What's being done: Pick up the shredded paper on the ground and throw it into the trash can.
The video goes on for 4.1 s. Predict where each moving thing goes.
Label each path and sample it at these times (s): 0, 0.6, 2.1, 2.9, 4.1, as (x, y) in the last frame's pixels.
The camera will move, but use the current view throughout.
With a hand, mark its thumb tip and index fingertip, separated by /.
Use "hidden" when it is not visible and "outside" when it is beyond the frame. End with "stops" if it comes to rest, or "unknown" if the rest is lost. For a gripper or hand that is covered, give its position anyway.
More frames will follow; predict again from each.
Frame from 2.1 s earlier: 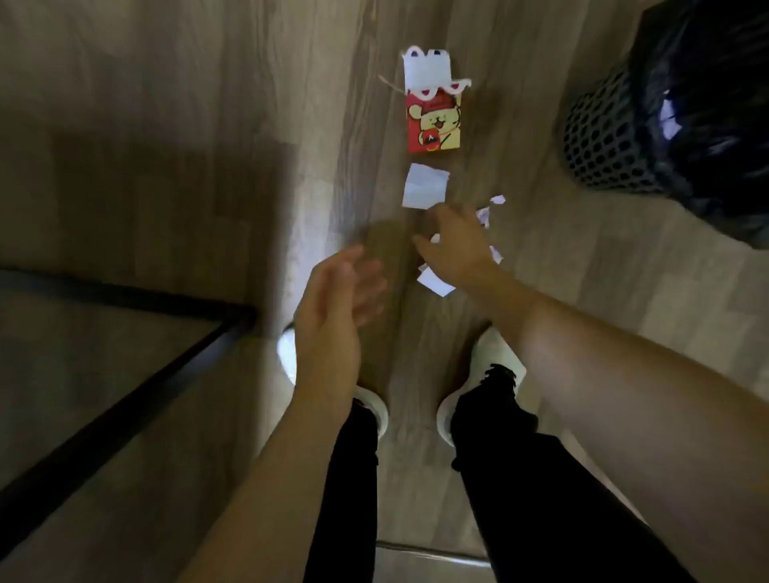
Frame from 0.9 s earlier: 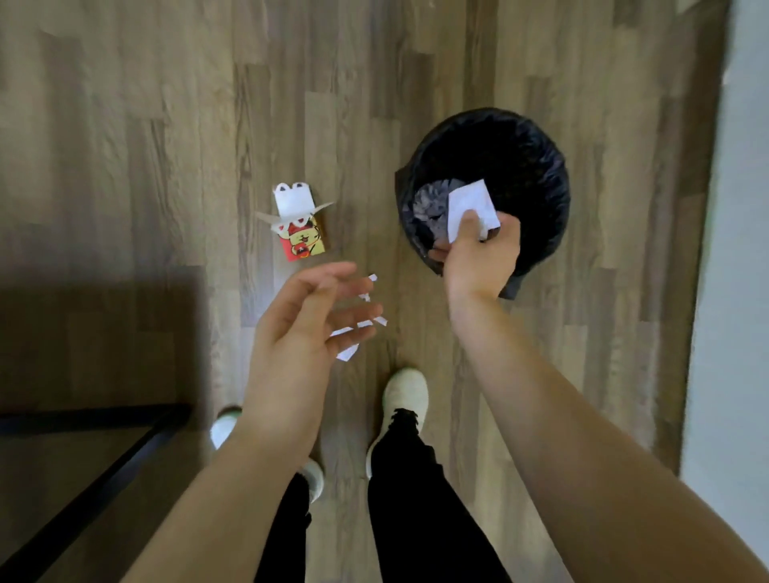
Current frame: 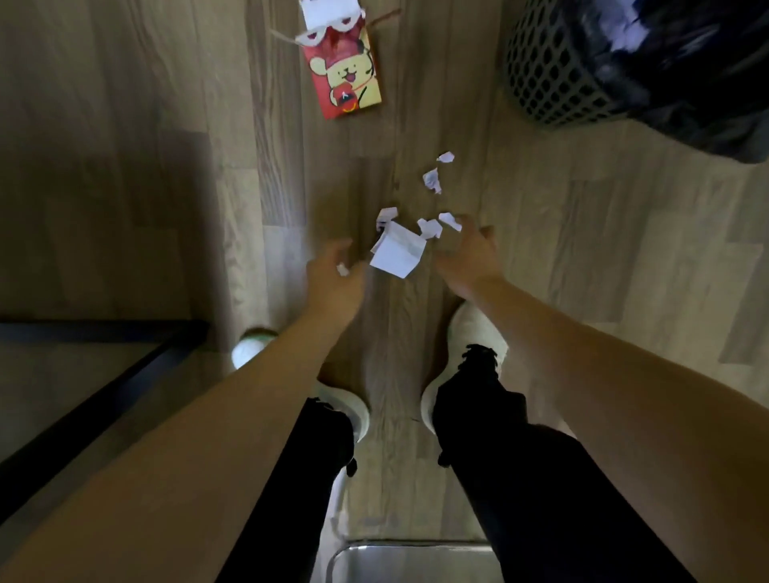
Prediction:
bunch of white paper scraps: (404, 244) (404, 230) outside hidden hidden
pair of small paper scraps: (436, 173) (436, 173) (436, 173) (439, 164) (647, 25)
tiny white paper scrap: (342, 269) hidden hidden (365, 241) hidden
left hand: (367, 260)/(353, 238) (413, 232)/(398, 218) (512, 94)/(545, 35) (363, 248)/(366, 231) (604, 28)/(609, 18)
right hand: (433, 241)/(441, 217) (415, 223)/(421, 226) (665, 114)/(646, 99) (434, 175)/(441, 151) (622, 21)/(650, 17)

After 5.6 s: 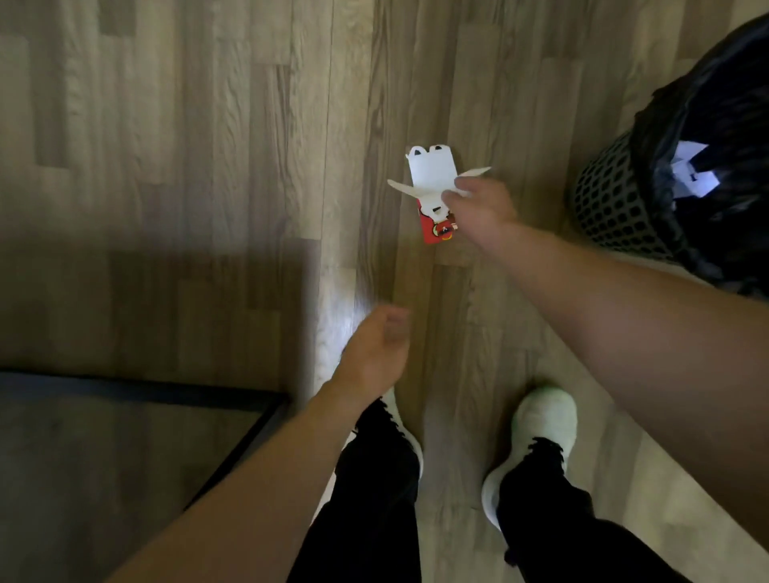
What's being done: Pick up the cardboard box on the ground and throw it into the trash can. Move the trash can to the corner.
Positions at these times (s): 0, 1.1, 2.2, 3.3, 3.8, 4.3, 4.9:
red and yellow cartoon cardboard box: (436, 196) outside outside hidden hidden hidden outside
mesh trash can with black liner: (691, 174) (691, 174) (671, 205) hidden hidden hidden outside

